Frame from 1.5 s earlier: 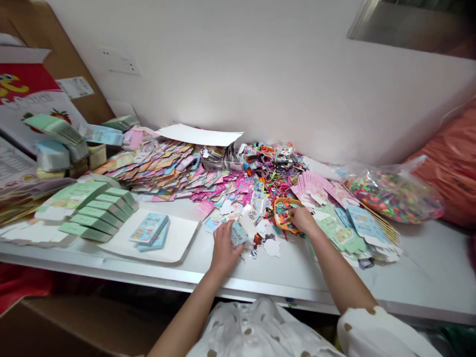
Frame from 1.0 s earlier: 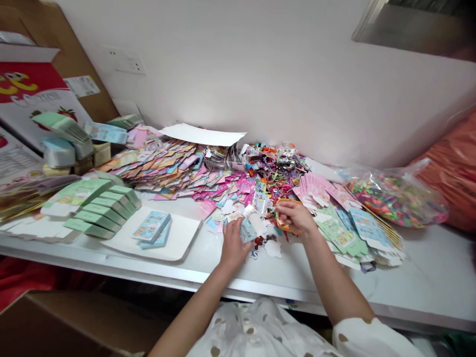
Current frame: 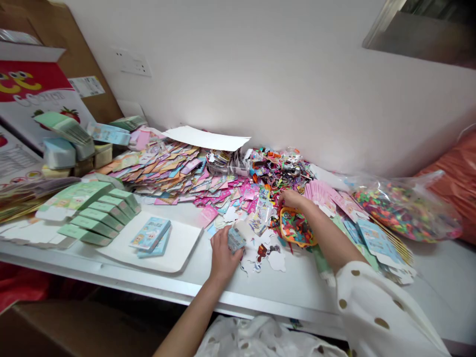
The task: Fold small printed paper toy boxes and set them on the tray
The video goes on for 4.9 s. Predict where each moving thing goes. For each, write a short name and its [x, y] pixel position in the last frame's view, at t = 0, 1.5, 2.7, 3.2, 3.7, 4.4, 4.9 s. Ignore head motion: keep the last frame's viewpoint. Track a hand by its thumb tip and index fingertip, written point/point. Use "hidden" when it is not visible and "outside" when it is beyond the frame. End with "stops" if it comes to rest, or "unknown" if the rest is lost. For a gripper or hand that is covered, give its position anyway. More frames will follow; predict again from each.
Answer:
light blue printed paper box: [238, 237] [238, 238] [228, 247] [224, 253] [221, 254] [222, 257] [229, 255]
left hand: [238, 248]/[232, 227] [241, 245]/[232, 225] [236, 250]/[220, 237] [233, 254]/[216, 241] unknown
right hand: [285, 205]/[279, 206] [251, 212]/[254, 215] [230, 241]/[226, 232] [233, 247]/[227, 238] [232, 255]/[227, 245] [231, 255]/[228, 251] [238, 250]/[231, 243]

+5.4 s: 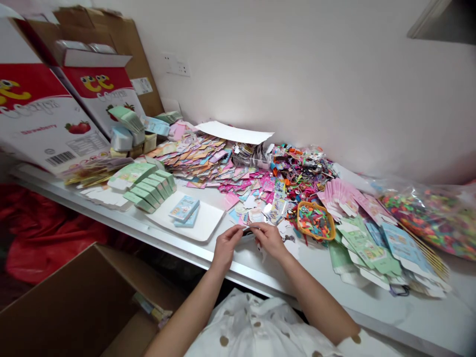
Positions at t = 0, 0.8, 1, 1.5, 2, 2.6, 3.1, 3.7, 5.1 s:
light blue printed paper box: [247, 233] [243, 230] [242, 232] [244, 232] [243, 233] [243, 237] [247, 237] [203, 205] [199, 209]
light blue printed paper box: [402, 246] [402, 246] [402, 246] [402, 246] [402, 246] [402, 246] [402, 246] [402, 246] [243, 223]
left hand: [241, 231]/[243, 227] [239, 231]/[236, 226] [235, 231]/[236, 229] [241, 230]/[239, 224] [243, 236]/[243, 231] [240, 243]/[245, 237] [245, 245]/[236, 223] [211, 205]/[205, 199] [236, 221]/[240, 215]
right hand: [253, 229]/[247, 228] [249, 225]/[245, 228] [249, 226]/[245, 229] [249, 238]/[244, 223] [251, 237]/[244, 230] [252, 243]/[244, 234] [257, 234]/[253, 224] [347, 222]/[348, 221] [249, 230]/[248, 224]

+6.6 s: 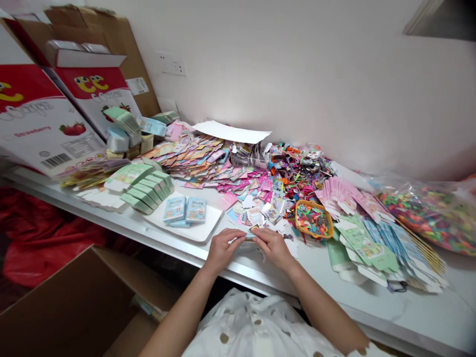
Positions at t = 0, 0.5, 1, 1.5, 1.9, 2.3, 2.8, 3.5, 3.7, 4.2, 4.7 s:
light blue printed paper box: [248, 239] [247, 242] [242, 229] [243, 228] [240, 229] [246, 227] [248, 231] [246, 230] [248, 231] [246, 231] [249, 229]
small printed sticker sheet: hidden hidden hidden [267, 210] [270, 209] [258, 219] hidden hidden hidden hidden hidden
small dark cartoon sticker: hidden hidden hidden hidden hidden hidden hidden hidden [289, 245] [276, 214] [256, 224]
left hand: [243, 239]/[247, 236] [243, 246]/[248, 241] [252, 241]/[238, 214] [251, 238]/[240, 215] [247, 236]/[235, 214] [251, 236]/[241, 214] [249, 240]/[246, 217] [250, 239]/[241, 217] [253, 239]/[245, 217] [252, 238]/[243, 216] [250, 238]/[249, 216]
right hand: [255, 238]/[248, 233] [257, 246]/[249, 236] [247, 233]/[245, 242] [269, 219]/[266, 206] [270, 210]/[271, 201] [267, 219]/[267, 215] [257, 234]/[250, 229] [290, 241]/[285, 233] [294, 244]/[292, 245] [286, 213]/[283, 214] [262, 222]/[257, 223]

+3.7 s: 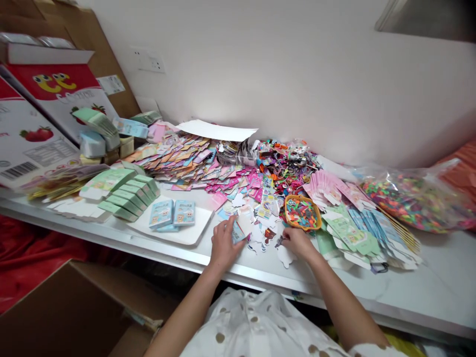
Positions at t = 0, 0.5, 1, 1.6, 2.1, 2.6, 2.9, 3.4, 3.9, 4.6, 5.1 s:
small dark cartoon sticker: [280, 240] [265, 211] [246, 222] hidden hidden hidden hidden hidden hidden hidden hidden
small red plastic toy: hidden hidden hidden hidden [298, 202] [291, 204] [247, 221] hidden hidden hidden hidden
left hand: [244, 237]/[235, 216] [243, 236]/[233, 215] [241, 236]/[239, 214] [246, 238]/[241, 216] [245, 235]/[238, 213] [244, 235]/[236, 214] [249, 232]/[238, 213] [242, 231]/[231, 216] [242, 236]/[223, 219] [223, 233]/[226, 226] [223, 234]/[228, 228]
right hand: [284, 238]/[283, 239] [275, 208]/[272, 210] [251, 219]/[247, 221] [276, 208]/[273, 208] [300, 204]/[297, 204] [292, 204]/[292, 204] [250, 218]/[249, 217] [242, 235]/[236, 232] [240, 226]/[236, 227] [234, 228]/[229, 225] [236, 233]/[229, 224]

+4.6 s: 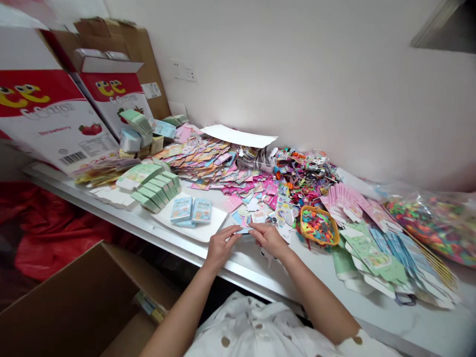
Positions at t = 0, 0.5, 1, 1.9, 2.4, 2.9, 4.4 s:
light blue printed paper box: [245, 232] [246, 232] [243, 237] [214, 207] stops
light blue printed paper box: hidden hidden hidden hidden hidden [403, 243] [247, 241]
left hand: [239, 234]/[242, 228] [239, 235]/[244, 230] [238, 243]/[243, 235] [242, 220]/[233, 208] [255, 228]/[250, 215] [256, 230]/[252, 217] [242, 237]/[246, 233]
right hand: [250, 231]/[245, 227] [252, 236]/[245, 226] [254, 241]/[244, 234] [393, 239]/[423, 245] unknown

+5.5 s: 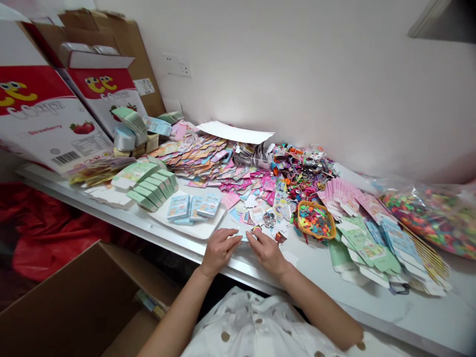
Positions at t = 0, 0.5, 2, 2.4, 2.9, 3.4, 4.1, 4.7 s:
light blue printed paper box: [244, 239] [244, 227] [240, 220] [248, 225] [239, 219] [247, 225] [254, 225] [259, 224]
pink card packet: [231, 199] [231, 199] [258, 204] [262, 221] [243, 214] [251, 220] [259, 221] [263, 220]
left hand: [238, 242]/[242, 238] [251, 239]/[240, 216] [243, 228]/[238, 208] [247, 235]/[251, 213] [243, 227]/[235, 206] [247, 233]/[244, 211] [257, 233]/[251, 210] [261, 233]/[256, 210]
right hand: [252, 244]/[244, 235] [256, 231]/[254, 239] [266, 208]/[265, 200] [262, 218]/[259, 212] [267, 241]/[264, 230] [281, 218]/[278, 217] [312, 221]/[309, 219] [325, 216]/[322, 208]

